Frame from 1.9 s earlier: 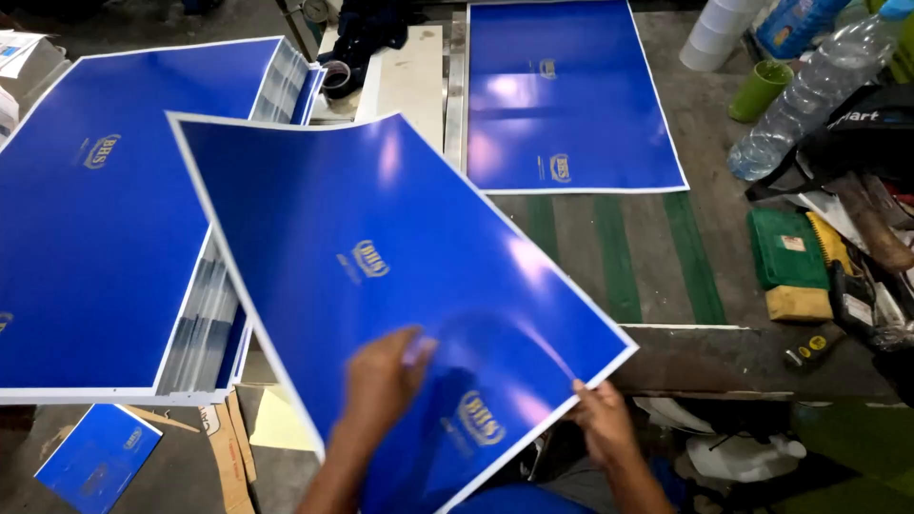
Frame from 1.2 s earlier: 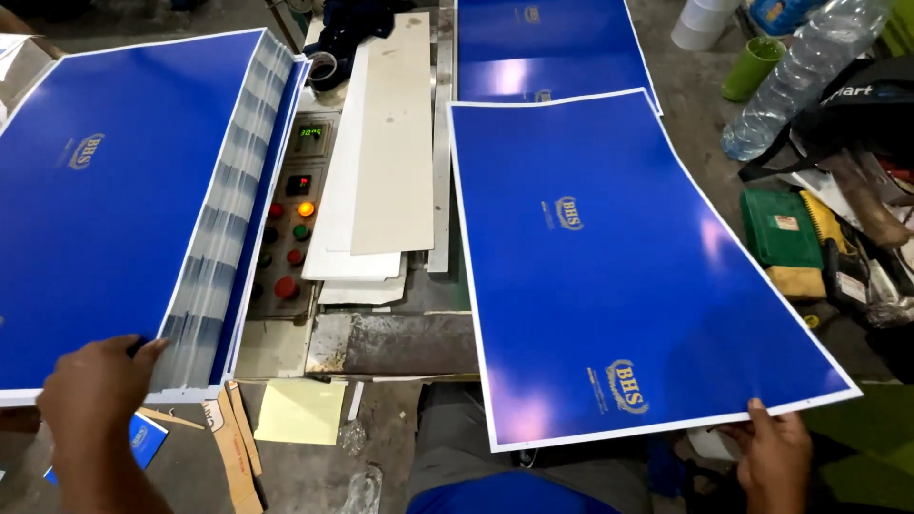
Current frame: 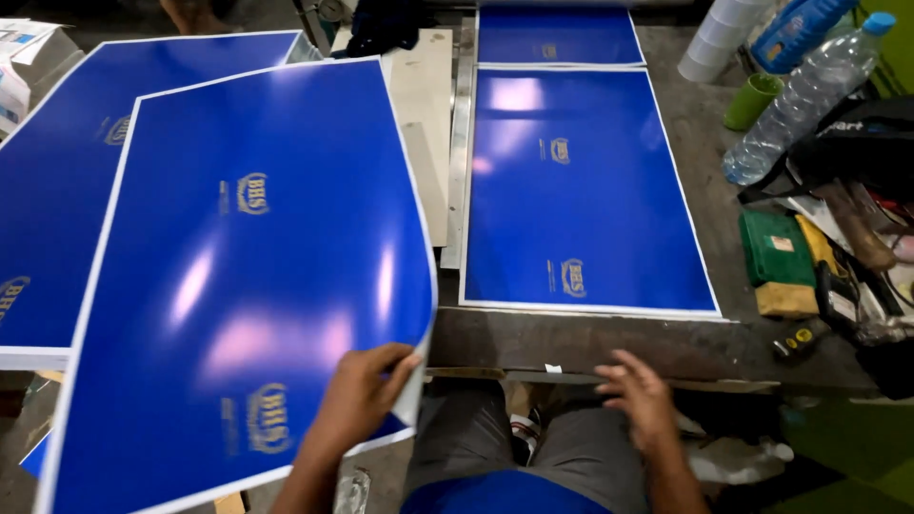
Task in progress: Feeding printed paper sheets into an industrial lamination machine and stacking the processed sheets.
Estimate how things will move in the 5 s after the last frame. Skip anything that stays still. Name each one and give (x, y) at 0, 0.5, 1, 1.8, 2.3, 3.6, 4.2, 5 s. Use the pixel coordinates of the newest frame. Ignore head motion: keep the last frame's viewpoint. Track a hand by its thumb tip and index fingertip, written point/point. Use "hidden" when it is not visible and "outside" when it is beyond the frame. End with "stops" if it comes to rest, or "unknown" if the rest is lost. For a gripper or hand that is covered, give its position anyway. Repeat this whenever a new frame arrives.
blue printed sheet: (250, 278) (398, 295) (531, 291) (624, 290) (600, 276) (566, 56) stops
blue printed sheet: (71, 171) (71, 171) (71, 171) (139, 199) (125, 180) (318, 281) (544, 266) (621, 253)
blue printed sheet: hidden hidden hidden hidden hidden (47, 211) (47, 211) (142, 150)
left hand: (415, 358)/(414, 353) (543, 361)/(535, 347) (255, 308)/(235, 298) (156, 332)/(139, 357) (146, 312)/(133, 337) (517, 393)/(505, 363) (206, 328)/(136, 330) (124, 384)/(104, 402)
right hand: (618, 370)/(618, 353) (531, 406)/(526, 401) (648, 391)/(649, 383) (738, 427)/(745, 407) (691, 416)/(694, 401) (530, 380)/(527, 380) (690, 377)/(692, 356) (731, 421)/(727, 415)

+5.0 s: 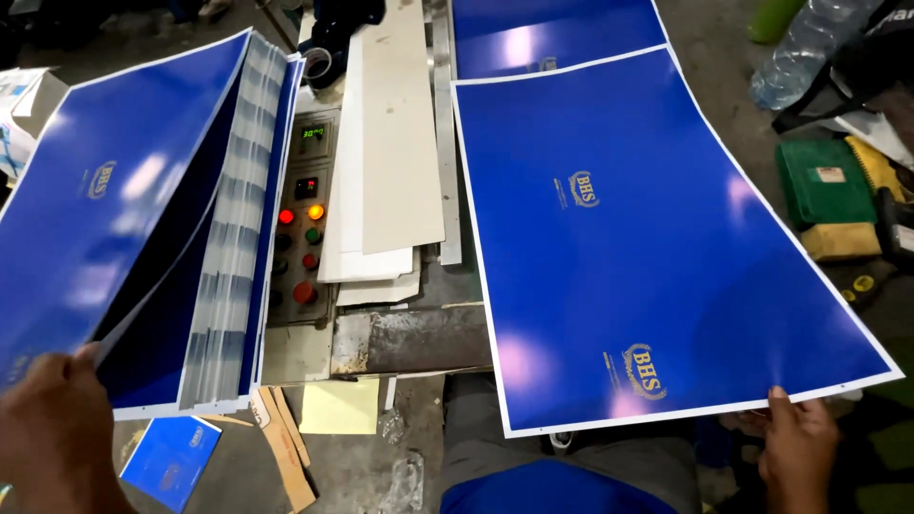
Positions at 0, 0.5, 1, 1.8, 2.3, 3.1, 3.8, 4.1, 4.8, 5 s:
blue printed sheet: (636, 243) (610, 231) (540, 15) stops
blue printed sheet: (107, 200) (180, 280) (218, 317) (486, 297) (617, 274) (669, 274) (647, 285) (625, 259) (505, 139) (505, 139)
blue printed sheet: hidden hidden (133, 234) (133, 234) (133, 234) (116, 249) (122, 262) (123, 256) (62, 250) (95, 290)
left hand: (146, 430)/(131, 448) (336, 345)/(321, 363) (399, 377)/(391, 369) (525, 371)/(507, 337) (245, 350)/(194, 341) (197, 361)/(190, 387) (218, 373)/(203, 378) (211, 374)/(201, 386) (140, 377)/(145, 385) (259, 352)/(269, 346)
right hand: (775, 390)/(770, 384) (725, 377)/(722, 375) (700, 340)/(701, 322) (582, 393)/(574, 394) (684, 375)/(676, 370) (728, 388)/(724, 384) (732, 386)/(728, 381) (706, 349)/(702, 343) (656, 268)/(658, 252) (615, 316)/(610, 299)

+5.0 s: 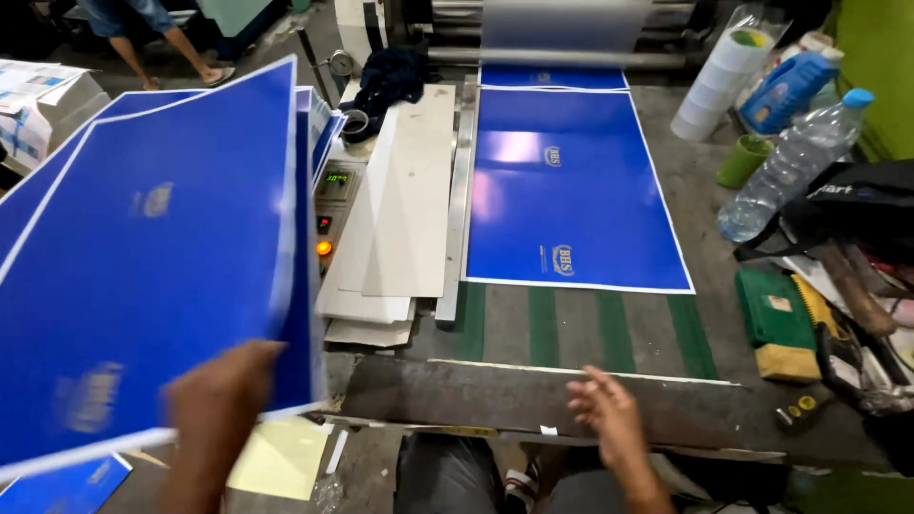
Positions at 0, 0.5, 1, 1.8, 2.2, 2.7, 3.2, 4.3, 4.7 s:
blue printed sheet: (157, 257) (286, 337) (367, 323) (298, 260) (313, 293) (298, 295) (329, 281) (659, 258) (654, 288)
blue printed sheet: hidden hidden (502, 355) (645, 323) (624, 277) (584, 201) (539, 87) stops
blue printed sheet: hidden (93, 388) (215, 184) (215, 184) (215, 184) (215, 184) (215, 184) (364, 314) (319, 253)
left hand: (264, 353)/(273, 350) (481, 375)/(458, 395) (383, 371)/(388, 372) (91, 392)/(103, 396) (91, 389)/(95, 405) (70, 426)/(88, 425) (181, 400)/(181, 417) (468, 481)/(445, 409) (340, 409)/(341, 429)
right hand: (591, 386)/(587, 370) (467, 451)/(464, 397) (538, 439)/(546, 418) (764, 479)/(770, 466) (734, 385)/(740, 373) (667, 296)/(664, 295) (648, 301)/(668, 298) (715, 435)/(719, 422) (730, 438)/(736, 420)

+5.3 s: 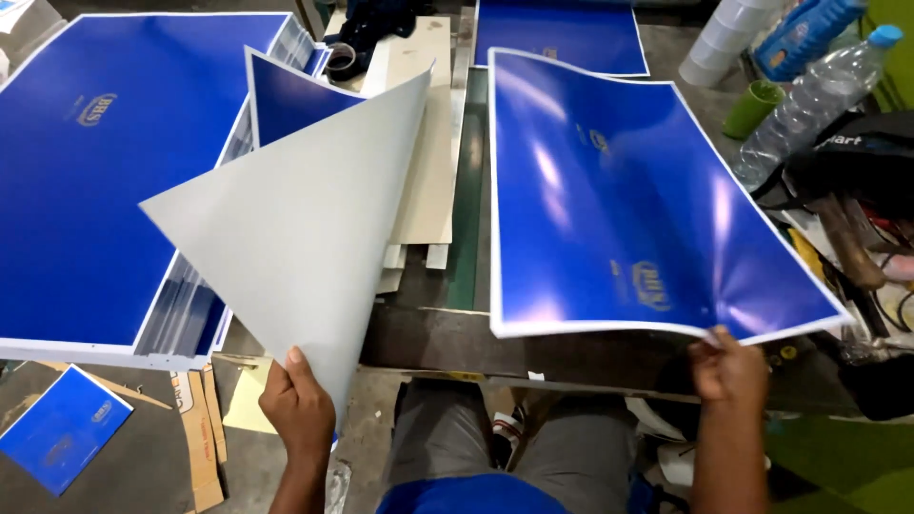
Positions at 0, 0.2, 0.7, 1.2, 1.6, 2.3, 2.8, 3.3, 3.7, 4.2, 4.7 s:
blue printed sheet: (628, 200) (614, 203) (552, 136) (557, 68) (557, 68) (557, 68) (557, 68) (557, 68) (557, 68) (557, 68) hidden
blue printed sheet: (307, 221) (295, 216) (289, 204) (336, 159) (415, 237) (586, 288) (637, 271) (649, 196) (663, 137) stops
blue printed sheet: (107, 157) (107, 157) (107, 157) (107, 157) (107, 157) (107, 157) (123, 164) (122, 167) (187, 234) (336, 266) (499, 279)
left hand: (292, 350)/(309, 350) (284, 351)/(301, 355) (284, 355)/(296, 348) (392, 344)/(391, 325) (507, 404)/(516, 374) (192, 335)/(138, 329) (101, 342)/(88, 340) (130, 437)/(116, 440) (311, 351)/(303, 351) (530, 362)/(522, 365) (293, 314)/(297, 305)
right hand: (719, 328)/(726, 322) (684, 333)/(686, 326) (624, 247)/(624, 241) (604, 244)/(613, 235) (554, 375)/(551, 362) (682, 383)/(683, 366) (698, 434)/(700, 429) (639, 327)/(643, 315) (643, 269)/(646, 260) (491, 423)/(487, 398) (616, 395)/(609, 381)

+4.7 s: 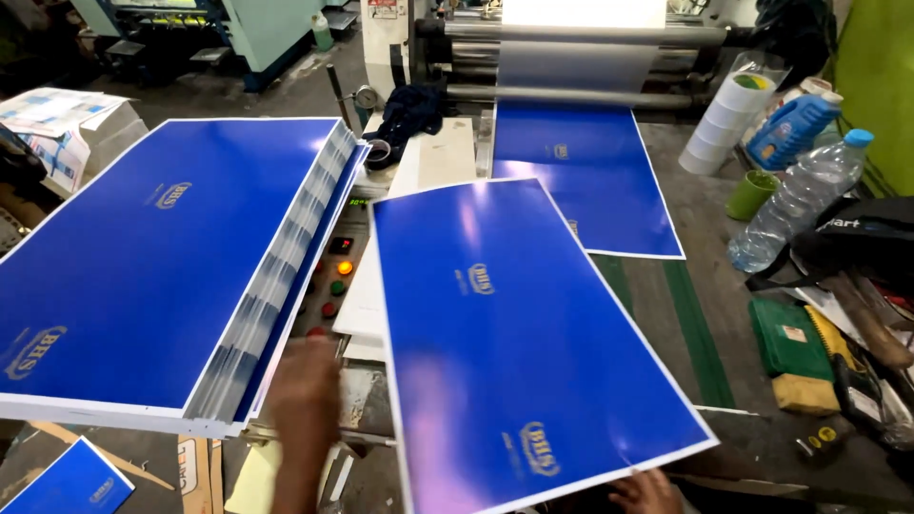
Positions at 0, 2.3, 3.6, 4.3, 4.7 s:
blue printed sheet: (514, 343) (596, 142) stops
blue printed sheet: (150, 250) (244, 266) (635, 360) (669, 354) (608, 286)
blue printed sheet: hidden hidden (178, 257) (192, 244) (182, 263)
left hand: (328, 364)/(332, 356) (315, 398)/(315, 394) (216, 437)/(184, 440) (142, 438)/(131, 444) (248, 403)/(234, 421)
right hand: (639, 467)/(631, 452) (627, 417)/(622, 404) (750, 490)/(751, 478) outside (696, 415)/(695, 407)

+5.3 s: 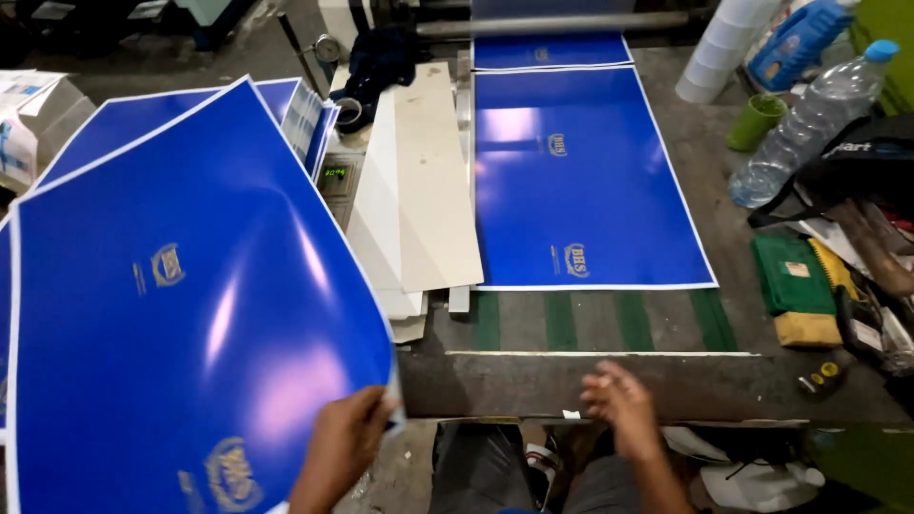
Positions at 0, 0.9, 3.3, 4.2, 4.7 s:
blue printed sheet: (193, 307) (478, 305) (567, 152) (511, 144) (511, 144)
blue printed sheet: (129, 121) (129, 121) (81, 262) (413, 292) hidden
left hand: (393, 403)/(386, 398) (334, 370)/(343, 369) (148, 503)/(147, 494) (549, 404)/(528, 358) (457, 274)/(440, 251)
right hand: (604, 378)/(599, 365) (622, 401)/(613, 393) (647, 244)/(640, 239) (575, 407)/(570, 400) unknown

